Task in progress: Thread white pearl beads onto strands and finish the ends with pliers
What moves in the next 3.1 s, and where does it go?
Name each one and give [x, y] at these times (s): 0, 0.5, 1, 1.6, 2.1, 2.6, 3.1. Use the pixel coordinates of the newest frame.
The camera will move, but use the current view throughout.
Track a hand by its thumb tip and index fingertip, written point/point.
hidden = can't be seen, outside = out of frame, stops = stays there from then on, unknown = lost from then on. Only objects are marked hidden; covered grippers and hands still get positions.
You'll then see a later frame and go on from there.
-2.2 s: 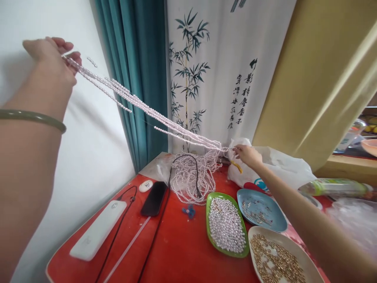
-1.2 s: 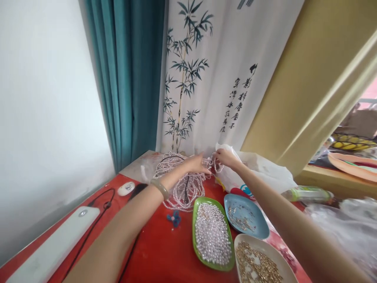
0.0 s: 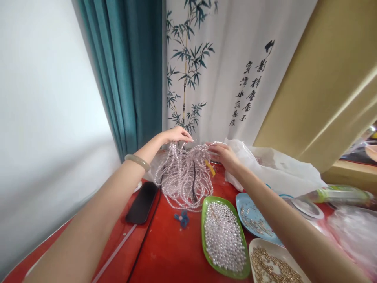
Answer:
bunch of white pearl strands: [185, 173] [183, 174] [185, 178] [194, 198] [195, 204] [192, 206] [196, 194]
left hand: [193, 141]/[193, 143] [175, 112]/[174, 121] [199, 81]/[207, 119] [210, 151]/[227, 141] [197, 158]/[222, 161] [201, 158]/[215, 151] [193, 162]/[202, 156]

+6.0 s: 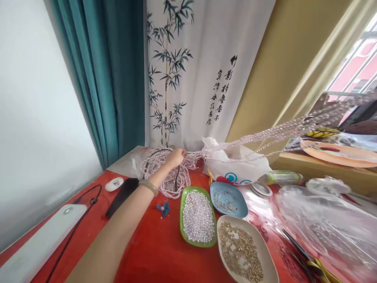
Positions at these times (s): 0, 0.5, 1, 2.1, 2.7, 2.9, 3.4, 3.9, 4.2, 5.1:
bunch of white pearl strands: [174, 169] [173, 163] [172, 165] [165, 167] [166, 169] [166, 170] [170, 170] stops
left hand: [186, 153]/[187, 155] [165, 106]/[168, 110] [136, 49]/[142, 58] [152, 88]/[156, 97] [163, 101]/[168, 108] [164, 100]/[167, 113] [171, 126]/[171, 133] [178, 123]/[184, 125] [175, 114]/[181, 112] [122, 68]/[120, 54]

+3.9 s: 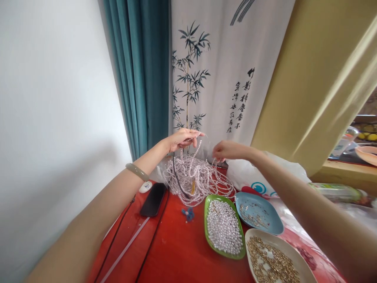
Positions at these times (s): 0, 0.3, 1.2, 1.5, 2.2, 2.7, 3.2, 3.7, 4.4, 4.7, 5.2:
black cable: [173, 156] [173, 156] [173, 156] [173, 156] [173, 156] [173, 156] [173, 156] [173, 156] [173, 156] [173, 156] [162, 155]
left hand: [200, 135]/[206, 137] [197, 127]/[202, 125] [157, 97]/[157, 88] [154, 97]/[152, 87] [188, 121]/[186, 118] [192, 159]/[191, 159] [184, 156]/[182, 155] [176, 156]/[174, 157] [195, 154]/[196, 150] [189, 155]/[191, 154] [172, 169]/[173, 169]
right hand: [212, 154]/[214, 158] [194, 151]/[191, 148] [267, 153]/[270, 150] [280, 150]/[280, 148] [193, 137]/[192, 146] [209, 139]/[209, 148] [218, 169]/[219, 180] [232, 156]/[232, 162] [213, 139]/[217, 148] [217, 131]/[220, 140] [258, 111]/[255, 115]

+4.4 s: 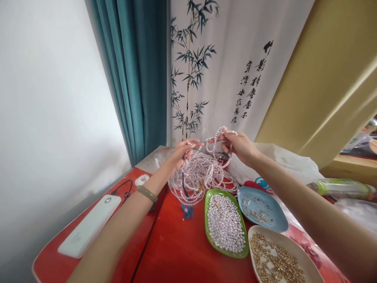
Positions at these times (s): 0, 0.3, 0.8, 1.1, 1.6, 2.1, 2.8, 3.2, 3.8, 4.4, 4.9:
black cable: [183, 173] [183, 173] [160, 147] [187, 153] stops
left hand: [197, 146]/[199, 142] [190, 147]/[192, 146] [171, 162]/[172, 161] [183, 157]/[184, 158] [200, 162]/[201, 154] [186, 167]/[186, 166] [200, 141]/[201, 144] [197, 142]/[199, 145] [196, 139]/[196, 139] [198, 154]/[204, 147] [206, 163]/[216, 153]
right hand: [220, 129]/[224, 140] [226, 119]/[228, 130] [275, 95]/[273, 99] [270, 96]/[267, 103] [269, 96]/[264, 101] [286, 112]/[286, 111] [225, 127]/[222, 131] [210, 141]/[213, 145] [221, 109]/[220, 116] [249, 99]/[244, 105] [241, 118]/[236, 123]

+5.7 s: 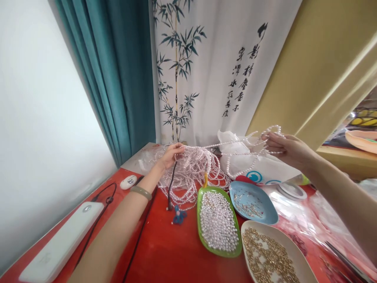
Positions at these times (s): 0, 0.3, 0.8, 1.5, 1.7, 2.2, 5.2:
bunch of white pearl strands: [191, 169] [188, 170] [188, 170] [183, 170] stops
left hand: [186, 149]/[184, 149] [180, 152]/[180, 148] [202, 164]/[206, 160] [207, 166]/[211, 164] [208, 165]/[211, 163] [210, 165]/[211, 159] [216, 172]/[212, 172]
right hand: [265, 134]/[264, 141] [259, 135]/[259, 144] [260, 128]/[254, 133] unknown

